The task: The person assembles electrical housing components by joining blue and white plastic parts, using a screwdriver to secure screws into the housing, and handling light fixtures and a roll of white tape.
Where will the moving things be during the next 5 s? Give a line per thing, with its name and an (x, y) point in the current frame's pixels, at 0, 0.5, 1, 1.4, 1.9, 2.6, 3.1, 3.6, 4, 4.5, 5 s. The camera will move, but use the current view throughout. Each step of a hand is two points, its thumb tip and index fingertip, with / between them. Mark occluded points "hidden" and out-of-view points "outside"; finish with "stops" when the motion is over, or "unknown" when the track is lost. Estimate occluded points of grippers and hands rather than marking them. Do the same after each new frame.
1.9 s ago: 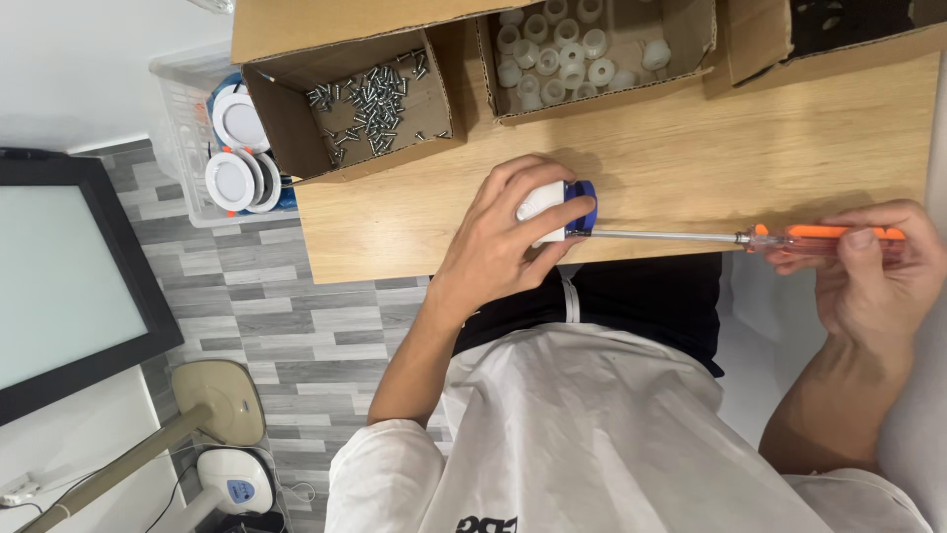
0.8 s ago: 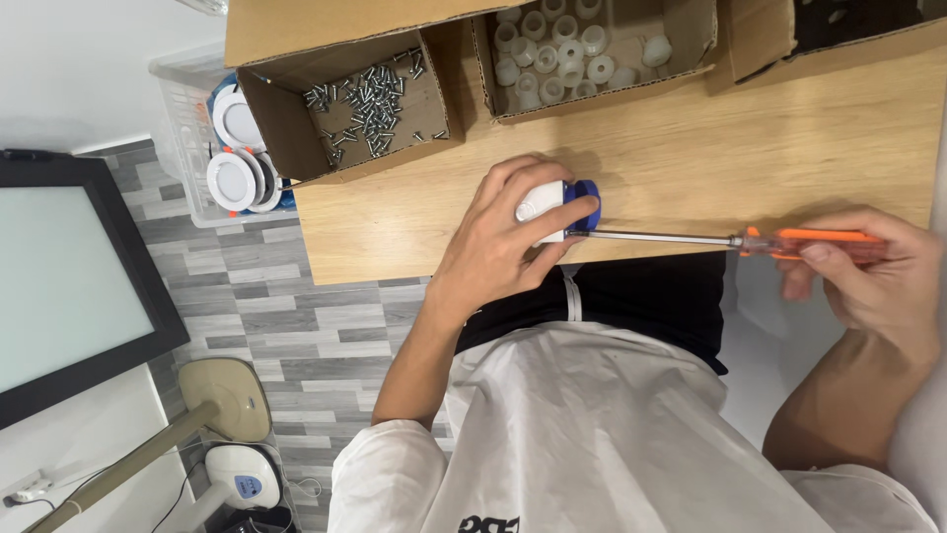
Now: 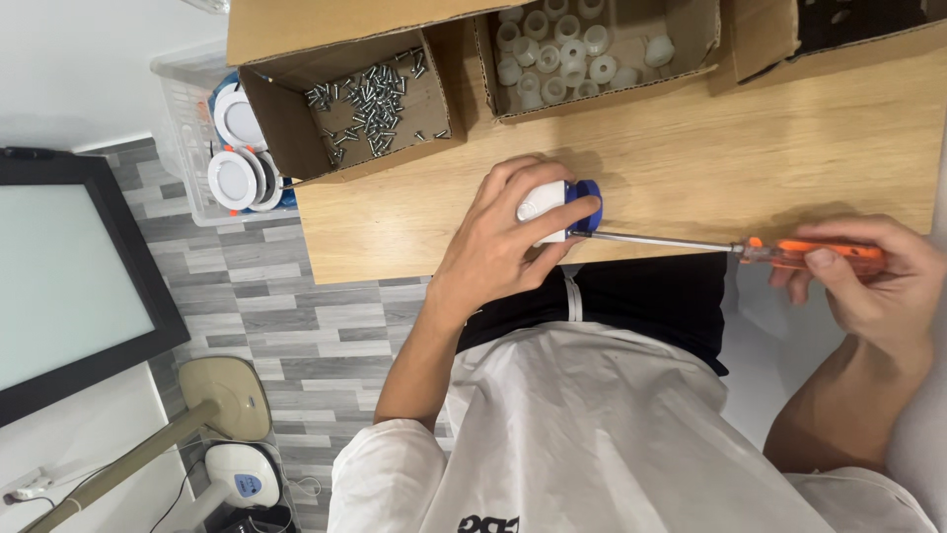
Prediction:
orange-handled screwdriver: (747, 250) (746, 245) (748, 245) (746, 244) (747, 243) (746, 240) (746, 241) (748, 232) (759, 218) (757, 225) (774, 243)
left hand: (575, 230)/(592, 203) (574, 230)/(590, 203) (572, 229)/(589, 204) (574, 231)/(590, 203) (577, 229)/(592, 204) (571, 232)/(591, 206) (570, 229)/(591, 206) (571, 232)/(594, 213) (579, 239)/(598, 221) (578, 236)/(592, 222) (564, 223)/(560, 229)
right hand: (812, 251)/(808, 229) (863, 245)/(809, 218) (799, 274)/(833, 236) (805, 258)/(822, 236) (814, 246)/(818, 225) (806, 251)/(829, 232) (816, 232)/(817, 224) (831, 205)/(808, 213) (820, 239)/(849, 230) (832, 231)/(831, 219) (876, 260)/(872, 238)

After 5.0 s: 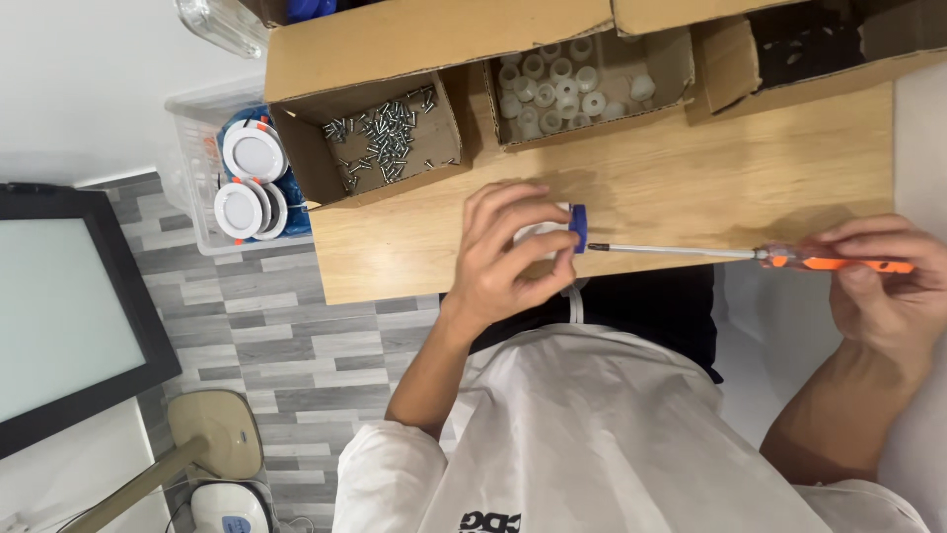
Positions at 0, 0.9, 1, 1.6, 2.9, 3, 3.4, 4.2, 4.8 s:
orange-handled screwdriver: (761, 255) (778, 229) (779, 229) (768, 233) (746, 246) (745, 247) stops
blue flip-lid socket: (577, 228) (574, 220) (573, 224) (574, 217) (579, 210) stops
left hand: (572, 236)/(569, 240) (585, 257)/(558, 193) (589, 253)/(559, 192) (580, 239)/(568, 227) (575, 240)/(583, 220) stops
right hand: (854, 268)/(848, 248) (878, 244)/(868, 221) (895, 235)/(878, 212) (878, 227)/(858, 219) (851, 233)/(828, 227) (857, 229)/(821, 223) (812, 251)/(816, 227) (797, 257)/(816, 235) (803, 250)/(818, 237)

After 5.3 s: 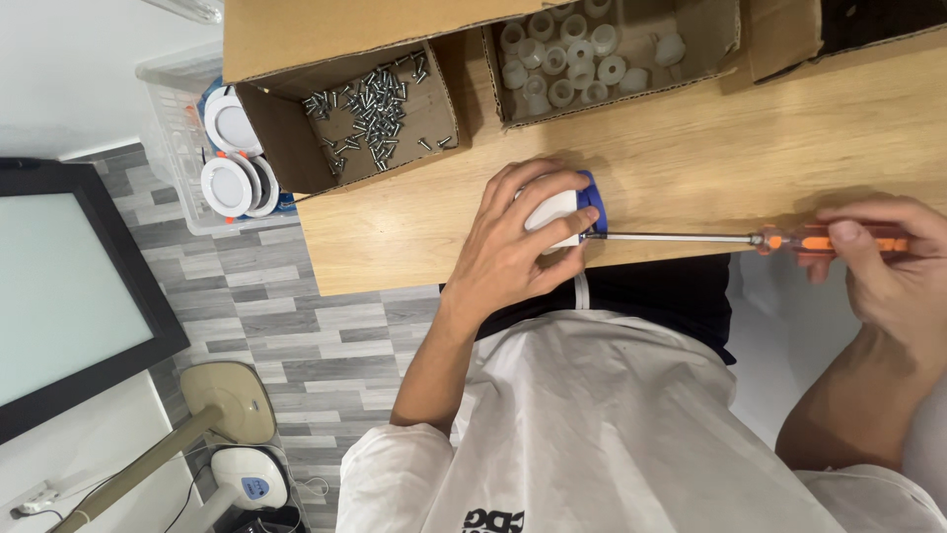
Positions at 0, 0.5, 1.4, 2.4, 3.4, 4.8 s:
orange-handled screwdriver: (761, 240) (759, 238) (763, 237) (766, 238) (795, 194) (747, 172)
blue flip-lid socket: (592, 203) (590, 204) (590, 205) (592, 207) (596, 212) (615, 230)
left hand: (588, 234)/(591, 217) (577, 234)/(587, 218) (577, 234)/(587, 218) (577, 233)/(588, 219) (428, 161)/(418, 167) (635, 269)/(653, 213)
right hand: (836, 217)/(827, 215) (856, 209)/(816, 211) (839, 242)/(859, 217) (824, 260)/(853, 274) (858, 219)/(883, 230) (698, 219)/(708, 188)

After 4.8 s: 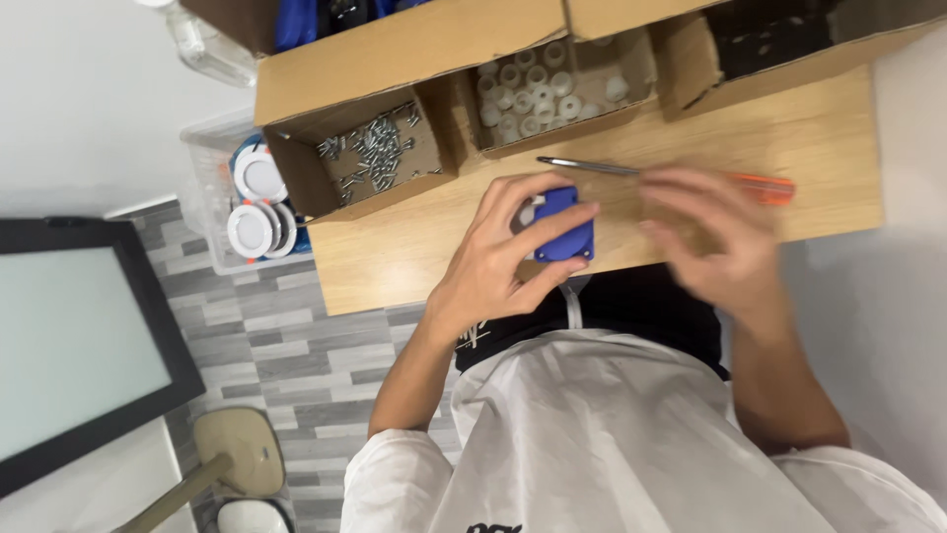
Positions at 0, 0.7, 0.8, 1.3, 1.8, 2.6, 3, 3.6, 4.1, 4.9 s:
orange-handled screwdriver: (673, 176) (672, 181) (672, 181) (672, 181) (652, 178) outside outside outside outside outside
blue flip-lid socket: (564, 227) (576, 245) (556, 236) (77, 371) outside outside outside outside outside outside
left hand: (583, 259)/(591, 210) (600, 292)/(589, 228) (586, 283)/(561, 219) (50, 201)/(189, 116) (225, 378)/(3, 277) outside outside outside outside outside
right hand: (642, 220)/(644, 192) (612, 226)/(620, 216) (630, 224)/(638, 222) (871, 54)/(859, 53) (640, 183)/(632, 170) outside outside outside outside outside

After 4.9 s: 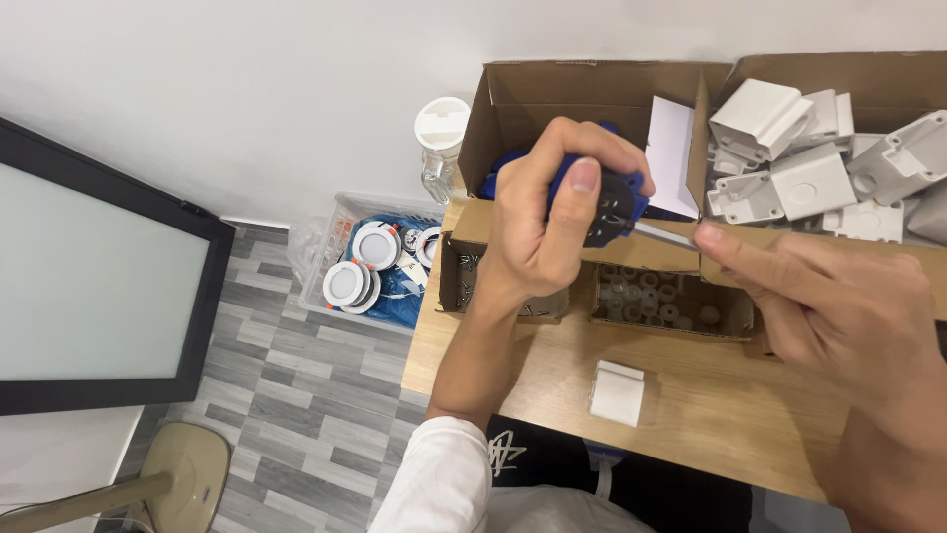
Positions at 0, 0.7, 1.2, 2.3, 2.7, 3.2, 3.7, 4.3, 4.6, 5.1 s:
orange-handled screwdriver: (718, 249) (755, 257) (748, 259) (821, 241) (784, 268) (821, 301) outside (824, 301) (790, 292) outside
blue flip-lid socket: (601, 200) (561, 187) (602, 194) (665, 152) (740, 192) (731, 213) (734, 220) (725, 217) stops
left hand: (589, 168)/(625, 170) (524, 152)/(565, 146) (580, 147)/(616, 157) (687, 176)/(689, 112) (714, 173)/(761, 153) (710, 170)/(747, 170) (710, 168)/(768, 190) (714, 173)/(769, 162) (708, 177)/(766, 158) (700, 163)/(769, 188)
right hand: (740, 249)/(710, 234) (787, 248)/(742, 238) (784, 240)/(699, 238) (776, 215)/(816, 168) (699, 215)/(803, 147) (719, 272)/(786, 181) (930, 204)/(795, 243) (710, 273)/(784, 204) (687, 269)/(778, 205) (908, 190)/(783, 199)

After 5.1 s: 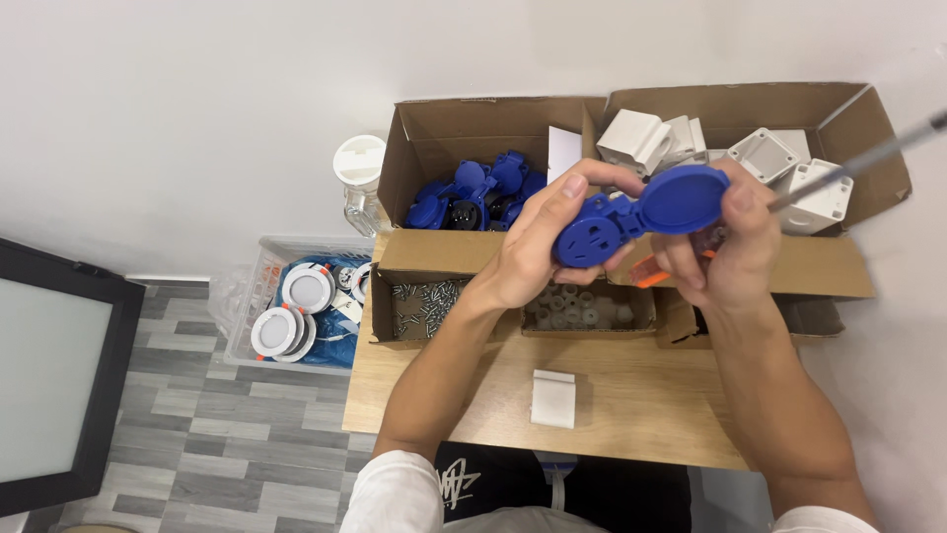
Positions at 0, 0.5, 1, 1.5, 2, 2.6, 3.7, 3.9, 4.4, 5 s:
orange-handled screwdriver: (784, 200) (682, 289) (663, 287) (697, 279) (676, 280) (571, 405) (671, 349) (703, 352) (701, 341) (751, 328)
blue flip-lid socket: (613, 224) (606, 228) (606, 223) (602, 223) (562, 197) (486, 174) hidden hidden hidden hidden
white plastic housing box: (553, 398) (553, 398) (553, 398) (553, 398) (553, 398) (546, 400) (619, 277) (647, 271) (652, 258) (625, 245)
left hand: (582, 179)/(641, 197) (582, 182)/(638, 179) (592, 217)/(633, 167) (625, 257)/(616, 189) (562, 230)/(561, 154) (494, 199)/(484, 143) (603, 277)/(608, 209) (641, 345)/(642, 205) (664, 339)/(646, 193) (657, 307)/(632, 198)
right hand: (736, 191)/(656, 206) (605, 283)/(671, 199) (591, 276)/(658, 205) (631, 232)/(649, 196) (616, 241)/(644, 198) (562, 425)/(533, 377) (636, 310)/(649, 254) (639, 329)/(698, 247) (655, 298)/(710, 245) (671, 309)/(679, 220)

